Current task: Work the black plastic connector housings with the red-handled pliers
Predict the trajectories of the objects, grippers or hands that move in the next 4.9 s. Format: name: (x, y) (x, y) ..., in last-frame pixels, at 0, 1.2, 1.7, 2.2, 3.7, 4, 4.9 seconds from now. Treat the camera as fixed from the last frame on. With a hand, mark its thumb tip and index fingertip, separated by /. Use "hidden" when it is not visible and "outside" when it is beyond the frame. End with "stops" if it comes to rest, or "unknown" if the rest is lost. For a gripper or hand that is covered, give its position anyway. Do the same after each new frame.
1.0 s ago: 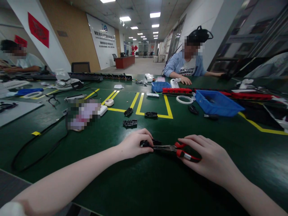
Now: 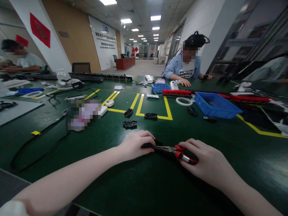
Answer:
red-handled needle-nose pliers: (176, 151) (182, 143) (184, 141) (184, 141) (188, 142) stops
left hand: (152, 151)/(155, 147) (151, 150)/(153, 146) (151, 149)/(151, 146) (151, 149)/(152, 147) (154, 153)/(160, 140) (154, 153)/(161, 141) (153, 152)/(160, 142)
right hand: (183, 156)/(178, 146) (188, 150)/(185, 138) (188, 147)/(188, 139) (183, 146)/(180, 135) (171, 145)/(168, 147) (173, 146)/(168, 147) (169, 141)/(164, 141)

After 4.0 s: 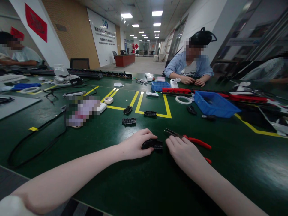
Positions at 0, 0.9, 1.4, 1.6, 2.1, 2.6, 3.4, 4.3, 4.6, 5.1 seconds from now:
red-handled needle-nose pliers: (186, 139) (186, 139) (181, 137) (181, 136) (171, 142) (170, 147) (170, 145) (141, 143) (52, 165) (46, 170)
left hand: (153, 150)/(160, 138) (152, 150)/(159, 140) (152, 150)/(154, 146) (152, 149)/(152, 146) stops
right hand: (171, 144)/(167, 144) (168, 139)/(162, 139) (184, 143)/(188, 135) (183, 141)/(188, 136) (178, 150)/(176, 138) (178, 152)/(174, 141) (176, 150)/(175, 140) (148, 150)/(148, 143) (48, 178)/(66, 157) (40, 187)/(63, 158)

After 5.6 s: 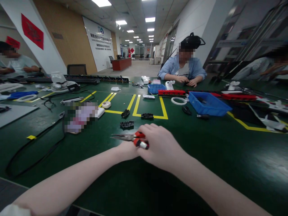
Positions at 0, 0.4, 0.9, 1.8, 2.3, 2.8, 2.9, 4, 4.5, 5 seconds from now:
red-handled needle-nose pliers: (136, 139) (174, 143) (172, 144) stops
left hand: (149, 146)/(149, 145) (150, 148)/(151, 145) (150, 148)/(151, 145) (150, 147)/(153, 137) stops
right hand: (140, 146)/(140, 139) (179, 145)/(172, 137) (176, 145)/(169, 136) (175, 147)/(170, 142) (175, 147)/(170, 142) (176, 146)/(170, 141) (175, 146)/(170, 140) (176, 146)/(171, 139) (177, 144)/(171, 138) (175, 146)/(170, 141)

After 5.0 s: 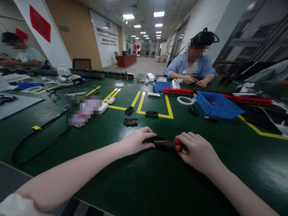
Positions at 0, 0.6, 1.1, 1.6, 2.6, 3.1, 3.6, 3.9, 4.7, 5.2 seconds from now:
red-handled needle-nose pliers: (176, 145) (175, 146) (179, 141) (179, 143) (106, 153) (47, 160) (154, 126) (185, 134) (191, 132) (183, 138)
black plastic connector housing: (153, 140) (154, 140) (154, 142) (153, 140) (156, 140) (160, 138) (155, 140) (159, 138) (160, 135) (161, 137)
left hand: (153, 146)/(159, 136) (154, 146)/(158, 137) (154, 146)/(155, 142) (155, 144)/(155, 143) (157, 143)/(153, 139) (163, 142)/(157, 138) (162, 142)/(159, 137) (162, 144)/(160, 138) (162, 139)/(163, 131) (162, 141)/(161, 135)

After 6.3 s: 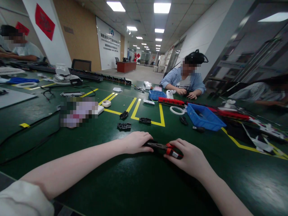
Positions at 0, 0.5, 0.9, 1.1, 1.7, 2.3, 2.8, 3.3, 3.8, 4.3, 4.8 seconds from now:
red-handled needle-nose pliers: (168, 148) (167, 146) (168, 146) (167, 147) (168, 147) (170, 147) (169, 148) (169, 149) (172, 147) (174, 144) (176, 145)
right hand: (167, 153)/(168, 146) (167, 146)/(169, 144) (170, 144)/(170, 142) (166, 152)/(169, 143) (169, 151)/(170, 143) (169, 151)/(171, 144) (168, 153)/(170, 146) (168, 153)/(170, 146) (171, 152)/(172, 143) (172, 148)/(176, 143) (163, 148)/(159, 144)

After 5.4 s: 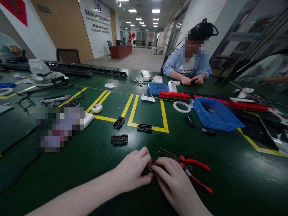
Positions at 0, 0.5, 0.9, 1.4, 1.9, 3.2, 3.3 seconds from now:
black plastic connector housing: (149, 169) (149, 169) (150, 168) (149, 172) (153, 171) (153, 175) (153, 175)
left hand: (150, 175)/(149, 168) (153, 177)/(150, 169) (152, 176)/(152, 170) (152, 180)/(151, 179) (156, 171)/(156, 171) (155, 184)/(162, 172) (155, 184)/(160, 177)
right hand: (160, 173)/(150, 167) (160, 172)/(152, 167) (155, 172)/(152, 173) (156, 177)/(155, 178) (156, 175)/(152, 168) (161, 180)/(159, 181) (162, 181)/(159, 181)

